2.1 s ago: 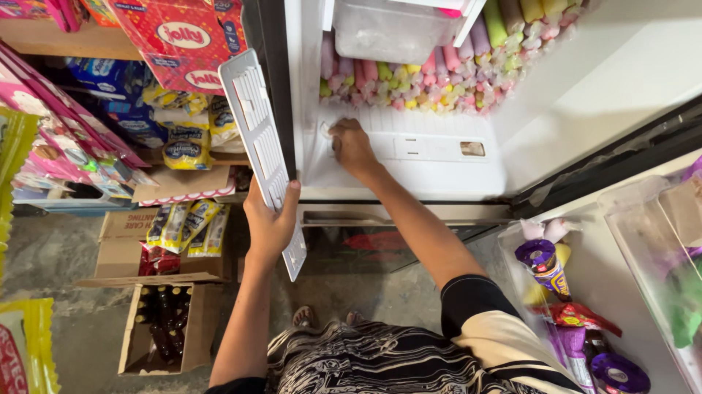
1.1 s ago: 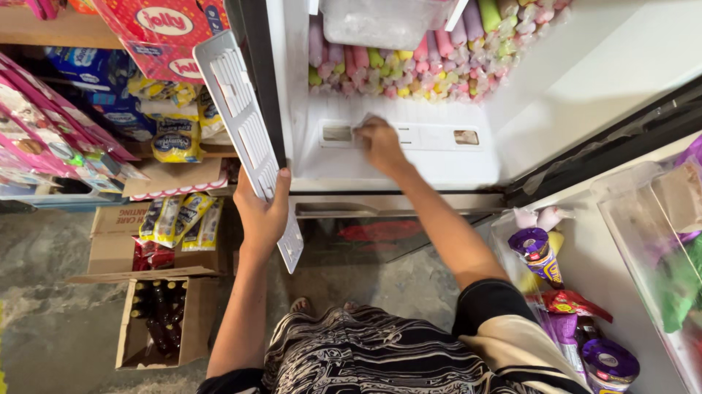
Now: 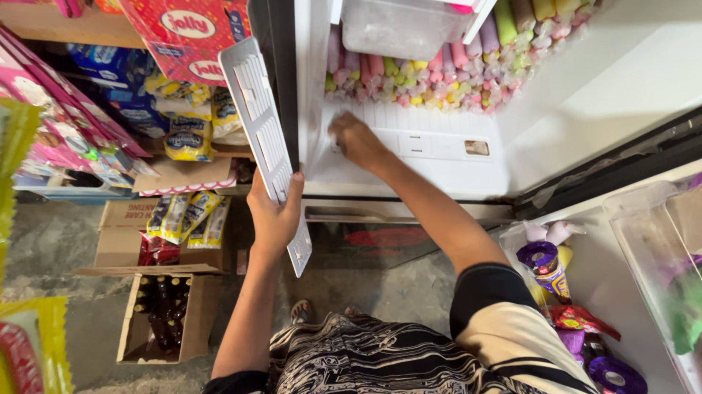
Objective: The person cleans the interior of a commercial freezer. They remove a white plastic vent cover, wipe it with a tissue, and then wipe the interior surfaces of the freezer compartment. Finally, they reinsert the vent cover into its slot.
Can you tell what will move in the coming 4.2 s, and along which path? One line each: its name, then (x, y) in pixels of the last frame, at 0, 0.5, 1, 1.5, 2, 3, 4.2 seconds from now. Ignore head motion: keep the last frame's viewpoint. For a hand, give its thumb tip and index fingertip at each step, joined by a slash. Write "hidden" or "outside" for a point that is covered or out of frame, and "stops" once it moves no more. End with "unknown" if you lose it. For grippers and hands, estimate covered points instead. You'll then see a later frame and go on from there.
white slotted plastic vent cover: (269, 151) (268, 152) (267, 148) (264, 148) (272, 148) (275, 157) (395, 257)
small crumpled white tissue: (332, 129) (338, 134) (340, 132) (448, 148) (365, 144) (317, 177) (475, 379)
left hand: (296, 174)/(284, 163) (295, 173)/(281, 161) (295, 173)/(283, 164) (293, 173)/(282, 162) (298, 173)/(286, 165) (298, 178)/(292, 171) (411, 289)/(409, 260)
right hand: (345, 141)/(331, 136) (346, 152)/(335, 150) (344, 156)/(338, 153) (454, 152)/(446, 141) (367, 167)/(361, 149) (319, 183)/(315, 172) (455, 389)/outside

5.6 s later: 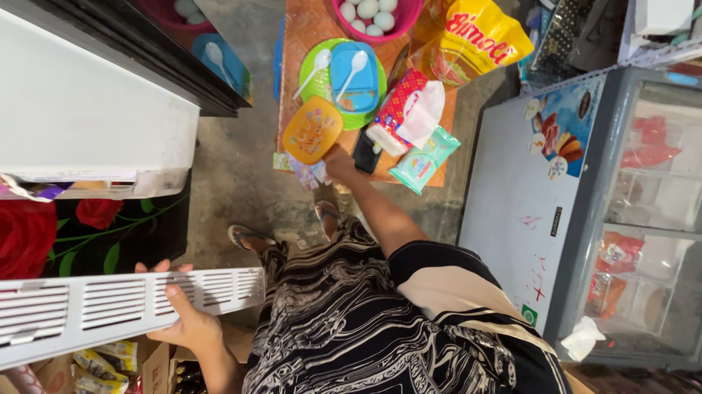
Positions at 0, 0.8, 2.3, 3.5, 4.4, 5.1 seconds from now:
white slotted plastic vent cover: (126, 304) (110, 292) outside outside outside outside
white tissue sheet: (423, 113) (423, 113) outside outside outside outside
orange-lidded plastic container: (313, 130) (296, 135) hidden hidden hidden hidden
left hand: (171, 283)/(139, 270) (168, 272)/(137, 256) outside outside outside outside
right hand: (322, 161)/(319, 150) (314, 161)/(313, 153) (66, 244)/(35, 219) outside outside outside

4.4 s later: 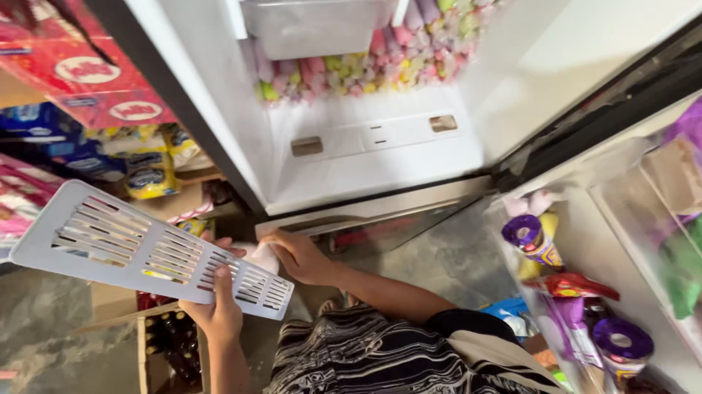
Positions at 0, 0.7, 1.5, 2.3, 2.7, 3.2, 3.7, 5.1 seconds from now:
white slotted plastic vent cover: (165, 254) (204, 221) (194, 217) (182, 218) (190, 214) (201, 207) (196, 209) (196, 215)
white tissue sheet: (261, 258) (443, 79) (396, 182) (392, 114) (386, 133) (366, 112) (351, 125) (304, 124)
left hand: (224, 265)/(205, 238) (256, 231)/(229, 207) (251, 229)/(216, 207) (236, 227)/(213, 206) (241, 224)/(224, 211) (246, 221)/(240, 220) (241, 219)/(236, 218) (240, 221)/(232, 218)
right hand: (276, 243)/(268, 236) (431, 96)/(438, 81) (416, 177)/(410, 162) (401, 122)/(388, 116) (395, 147)/(380, 136) (376, 116)/(367, 105) (355, 134)/(344, 133) (311, 142)/(298, 135)

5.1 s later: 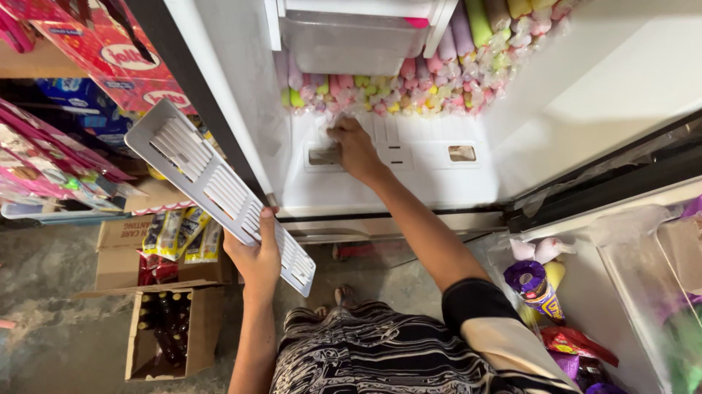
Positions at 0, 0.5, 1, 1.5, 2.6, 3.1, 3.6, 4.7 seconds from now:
white tissue sheet: (337, 124) (335, 149) (309, 144) (319, 150) (310, 166) (346, 173) (339, 171) (318, 164)
right hand: (341, 142)/(330, 134) (348, 157)/(338, 145) (320, 155)/(308, 143) (333, 165)/(318, 163) (320, 177)/(309, 176) (357, 175)/(348, 169) (349, 177)/(343, 170) (326, 175)/(319, 167)

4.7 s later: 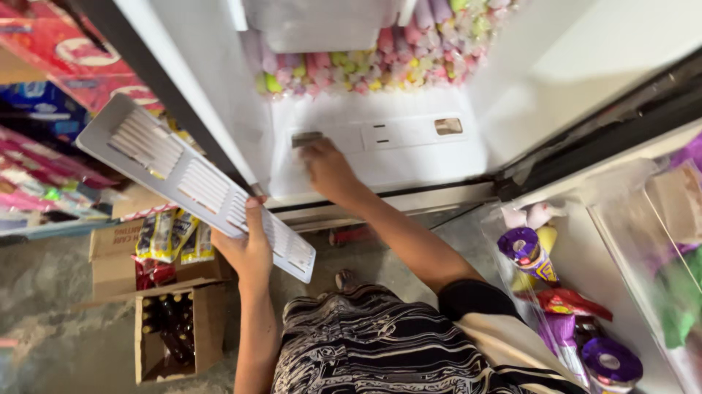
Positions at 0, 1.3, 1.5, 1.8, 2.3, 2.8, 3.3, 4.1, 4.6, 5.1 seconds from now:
white tissue sheet: (302, 154) (360, 121) (362, 143) (381, 121) (319, 135) (326, 136) (465, 125) (330, 179) (398, 156) (300, 161)
right hand: (311, 165)/(303, 157) (371, 131)/(361, 125) (367, 147)/(358, 143) (385, 127)/(377, 121) (329, 140)/(321, 136) (337, 139)/(328, 135) (468, 135)/(466, 121) (353, 181)/(335, 168) (401, 173)/(395, 150) (308, 171)/(298, 154)

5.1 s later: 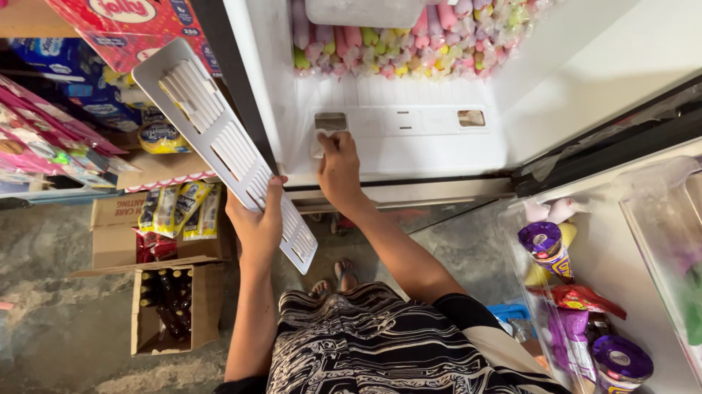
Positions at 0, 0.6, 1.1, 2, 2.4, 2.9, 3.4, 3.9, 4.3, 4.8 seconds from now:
white slotted plastic vent cover: (231, 153) (228, 153) (220, 150) (224, 155) (212, 154) (217, 151) (211, 152) (215, 150) (218, 154) (218, 155)
white tissue sheet: (320, 142) (306, 139) (335, 225) (477, 103) (446, 97) (449, 108) (414, 105) (417, 105) (383, 98) (344, 118)
right hand: (328, 153)/(319, 135) (311, 152)/(302, 132) (332, 213)/(314, 210) (479, 108)/(479, 100) (447, 104)/(443, 97) (442, 112)/(438, 105) (413, 119)/(409, 112) (421, 116)/(414, 108) (385, 115)/(378, 108) (353, 122)/(344, 115)

